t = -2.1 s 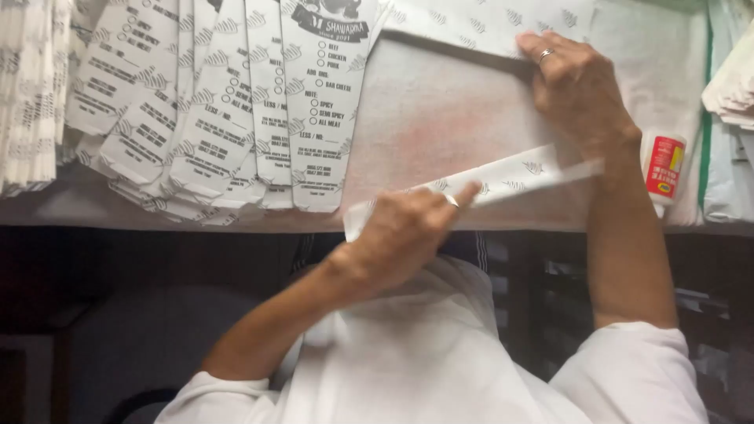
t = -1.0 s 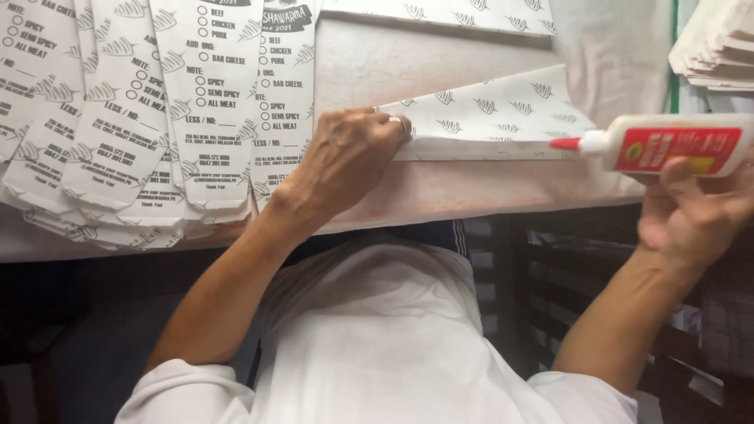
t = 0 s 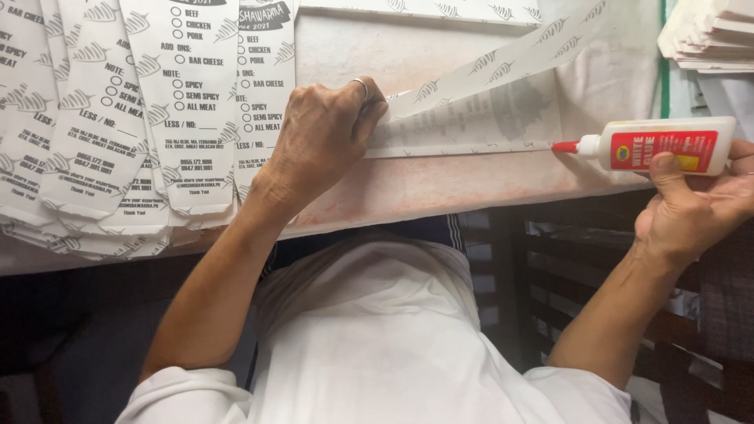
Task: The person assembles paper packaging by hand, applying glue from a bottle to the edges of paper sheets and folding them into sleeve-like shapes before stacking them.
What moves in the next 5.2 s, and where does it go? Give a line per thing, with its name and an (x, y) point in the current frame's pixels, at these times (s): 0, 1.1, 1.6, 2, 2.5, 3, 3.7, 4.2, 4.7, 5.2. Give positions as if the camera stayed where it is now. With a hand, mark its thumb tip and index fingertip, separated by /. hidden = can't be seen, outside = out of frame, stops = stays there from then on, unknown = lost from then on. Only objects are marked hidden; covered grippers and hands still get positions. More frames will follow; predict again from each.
white glue bottle with red cap: (660, 147) (624, 126) (625, 131) (625, 131) (625, 131) (625, 131) (625, 131) (672, 136) (558, 125) (671, 137)
printed white paper sleeve: (465, 115) (445, 117) (449, 113) (448, 112) (441, 115) (436, 166) (232, 88) stops
printed white paper sleeve: hidden hidden hidden hidden hidden outside (446, 110) (462, 109) (456, 107) (469, 109)
left hand: (383, 102)/(370, 112) (400, 165)/(394, 124) (423, 203)/(417, 139) (431, 195)/(411, 137) (421, 206)/(383, 118) (397, 201)/(441, 177) (345, 112)/(352, 92) (384, 101)/(375, 133) (391, 90)/(382, 100) (392, 88)/(381, 97)
right hand: (652, 150)/(718, 146) (647, 106)/(685, 91) (437, 220)/(446, 139) (511, 171)/(551, 110) (506, 119)/(517, 47) (476, 26)/outside (630, 105)/(662, 79) (668, 143)/(719, 112) (550, 130)/(597, 121) (662, 135)/(700, 150)

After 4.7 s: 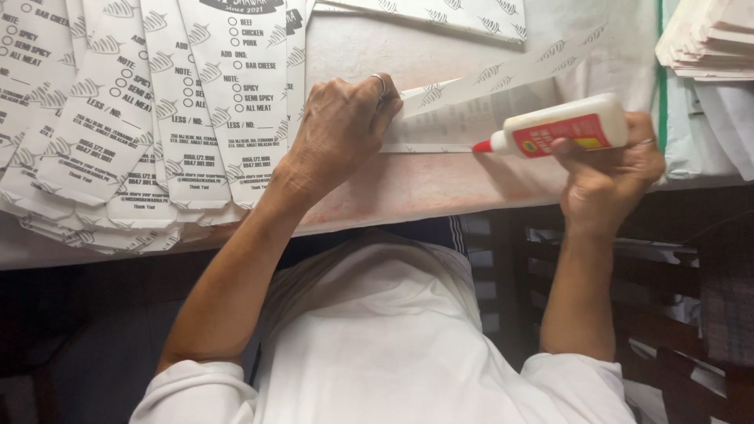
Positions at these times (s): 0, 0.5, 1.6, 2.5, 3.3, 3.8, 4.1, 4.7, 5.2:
white glue bottle with red cap: (560, 130) (673, 140) (436, 114) (633, 135) stops
printed white paper sleeve: (459, 115) (471, 117) (440, 103) (449, 115) (443, 117) (434, 119) (450, 116) (251, 96) (203, 100)
printed white paper sleeve: hidden hidden hidden hidden hidden hidden hidden (444, 61) (451, 110)
left hand: (397, 100)/(388, 110) (398, 97)/(387, 107) (386, 89)/(382, 96) (412, 184)/(412, 139) (427, 154)/(404, 157) (414, 181)/(334, 97) (462, 225)/(444, 122) (205, 90)/(164, 51) (391, 144)/(399, 128)
right hand: (552, 139)/(597, 129) (663, 142)/(702, 156) (447, 115)/(479, 105) (482, 206)/(489, 143) (489, 134)/(527, 56) (492, 143)/(528, 56) (509, 83)/(545, 31) (539, 97)/(495, 82) (622, 130)/(649, 116)

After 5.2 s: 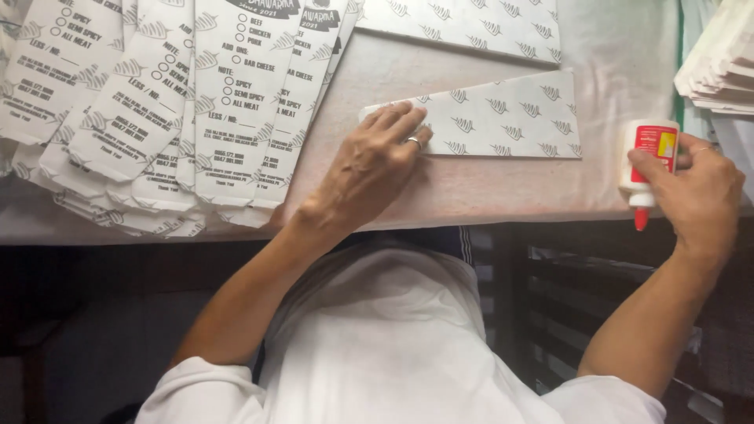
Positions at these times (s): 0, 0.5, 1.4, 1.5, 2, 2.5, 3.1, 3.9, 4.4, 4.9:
white glue bottle with red cap: (649, 159) (637, 160) (684, 156) (682, 154) (522, 138) (515, 129) (652, 159) stops
left hand: (415, 148)/(424, 133) (427, 112)/(412, 133) (428, 109)/(417, 117) (429, 108)/(416, 115) (416, 99)/(413, 103) (424, 105)/(392, 128) (455, 202)/(446, 142) (439, 168)/(430, 133) (442, 135)/(463, 97) (460, 163)/(445, 103)
right hand: (636, 153)/(663, 142) (614, 168)/(676, 161) (674, 144)/(714, 166) (669, 142)/(712, 164) (514, 143)/(555, 136) (518, 132)/(556, 113) (523, 177)/(542, 136) (489, 130)/(499, 81) (493, 129)/(499, 77) (449, 176)/(457, 93)

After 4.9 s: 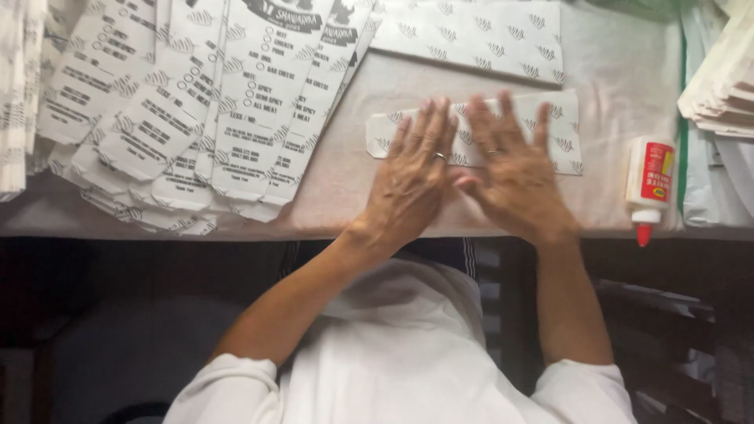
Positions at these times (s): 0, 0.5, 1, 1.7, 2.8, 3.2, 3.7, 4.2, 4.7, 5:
white glue bottle with red cap: (650, 177) (650, 177) (650, 177) (655, 183) (710, 182) (670, 173) (493, 161) (632, 139) (648, 160) (648, 160)
printed white paper sleeve: (471, 132) (477, 162) (275, 63) (254, 91) stops
printed white paper sleeve: hidden hidden (478, 45) (498, 141) (502, 146) (500, 143) (489, 135) (481, 139) (473, 130) (472, 129)
left hand: (467, 173)/(454, 115) (454, 246)/(447, 157) (231, 72)/(194, 37) (441, 172)/(451, 163) (440, 131)/(431, 141) (441, 128)/(429, 140) (429, 120)/(430, 127) (427, 165)/(424, 175) (417, 158)/(417, 166) (417, 157)/(421, 159)
right hand: (454, 184)/(465, 105) (561, 104)/(589, 93) (541, 89)/(502, 63) (637, 184)/(674, 175) (689, 176)/(742, 189) (656, 171)/(704, 184) (487, 172)/(525, 161) (639, 142)/(664, 125) (576, 171)/(558, 158) (528, 164)/(532, 160)

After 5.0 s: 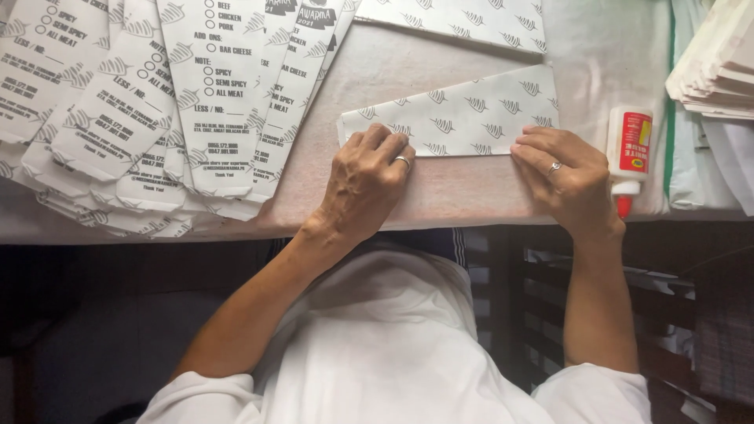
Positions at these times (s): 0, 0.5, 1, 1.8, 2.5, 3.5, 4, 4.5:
printed white paper sleeve: (454, 118) (453, 119) (456, 120) (447, 121) (446, 122) (461, 124) (446, 165) (222, 58)
left hand: (398, 148)/(402, 150) (393, 142)/(402, 147) (421, 177)/(407, 146) (380, 144)/(378, 150) (391, 185)/(388, 155) (463, 202)/(414, 103) (411, 199)/(433, 185) (165, 87)/(121, 43)
right hand: (512, 153)/(516, 148) (515, 152)/(516, 147) (513, 146)/(516, 142) (490, 147)/(505, 72) (491, 150)/(503, 72) (485, 171)/(504, 84) (523, 98)/(551, 49) (533, 109)/(488, 70)

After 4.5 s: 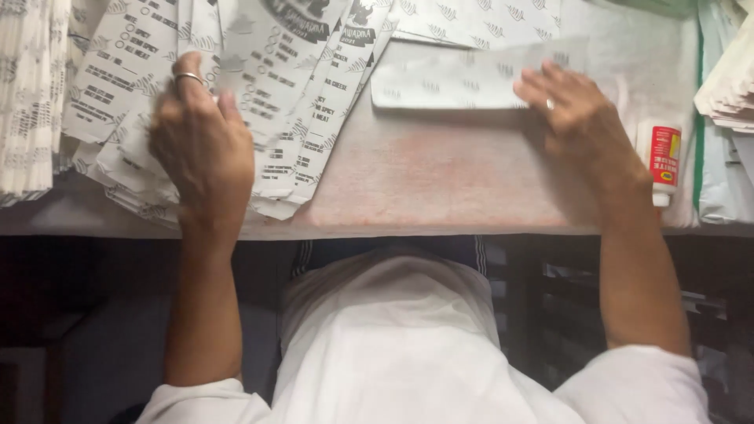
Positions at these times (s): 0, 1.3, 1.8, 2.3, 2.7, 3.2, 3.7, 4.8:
white glue bottle with red cap: (661, 159) (602, 166) (729, 182) (712, 179) (641, 168) (480, 160) (671, 153) (661, 158)
printed white paper sleeve: (273, 71) (290, 98) stops
printed white paper sleeve: (481, 78) (500, 142) (505, 141) (505, 144) (495, 140) (496, 127) (495, 139) (470, 185)
left hand: (225, 96)/(194, 56) (442, 122)/(429, 135) (442, 121)/(434, 130) (442, 119)/(437, 131) (439, 116)/(437, 124) (436, 112)/(434, 122) (456, 199)/(463, 150) (448, 223)/(461, 185)
right hand: (562, 122)/(519, 85) (582, 170)/(633, 167) (726, 172)/outside (697, 173)/outside (620, 168)/(667, 173) (469, 167)/(506, 156) (676, 135)/(721, 120) (511, 62)/(524, 11)

